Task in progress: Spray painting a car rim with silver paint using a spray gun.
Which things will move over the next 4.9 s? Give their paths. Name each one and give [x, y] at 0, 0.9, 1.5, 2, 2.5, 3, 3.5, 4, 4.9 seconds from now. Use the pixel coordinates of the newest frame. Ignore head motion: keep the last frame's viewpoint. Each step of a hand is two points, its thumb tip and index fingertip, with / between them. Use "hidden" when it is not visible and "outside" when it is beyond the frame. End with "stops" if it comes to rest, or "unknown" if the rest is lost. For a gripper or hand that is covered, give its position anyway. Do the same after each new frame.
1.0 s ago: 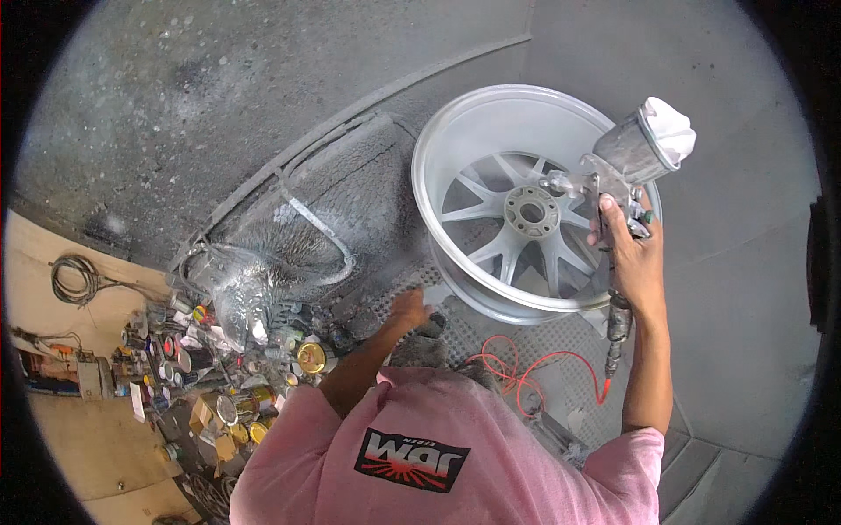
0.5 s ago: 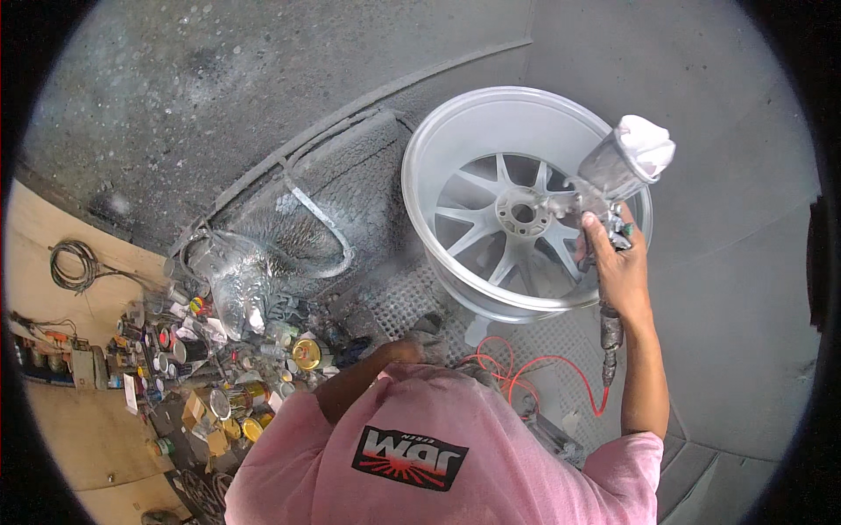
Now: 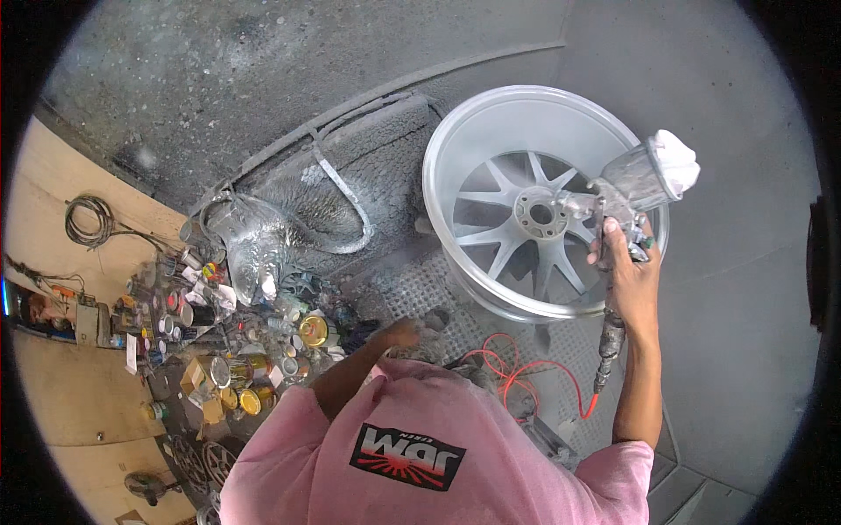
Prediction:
metal spray gun with paint cup: [618, 210] [682, 109] [733, 416] [596, 484] [621, 457] [761, 278] [676, 119] [712, 155] [645, 326]
silver car rim: [540, 211] [538, 215] [541, 228] [530, 239] [516, 228] [497, 197] [494, 187] [495, 208] [499, 301]
red air hose: [545, 364] [526, 348] [503, 470] [422, 508] [444, 474] [509, 400] [504, 342] [515, 367] [473, 465]
rotating wheel stand with handle: hidden [476, 327] [481, 322] [491, 317] [469, 306] [445, 263] [445, 256] [455, 283] hidden
left hand: [425, 335]/[422, 318] [479, 335]/[473, 322] [487, 334]/[483, 329] [499, 322]/[488, 316] [472, 311]/[468, 311] [442, 267]/[440, 262] [442, 260]/[440, 255] [454, 290]/[450, 281] [397, 383]/[391, 378]
right hand: [612, 225]/[606, 222] [668, 108]/[675, 131] [727, 410]/[721, 413] [575, 490]/[590, 472] [601, 460]/[617, 442] [742, 269]/[743, 283] [650, 107]/[655, 126] [686, 152]/[697, 168] [628, 334]/[628, 324]

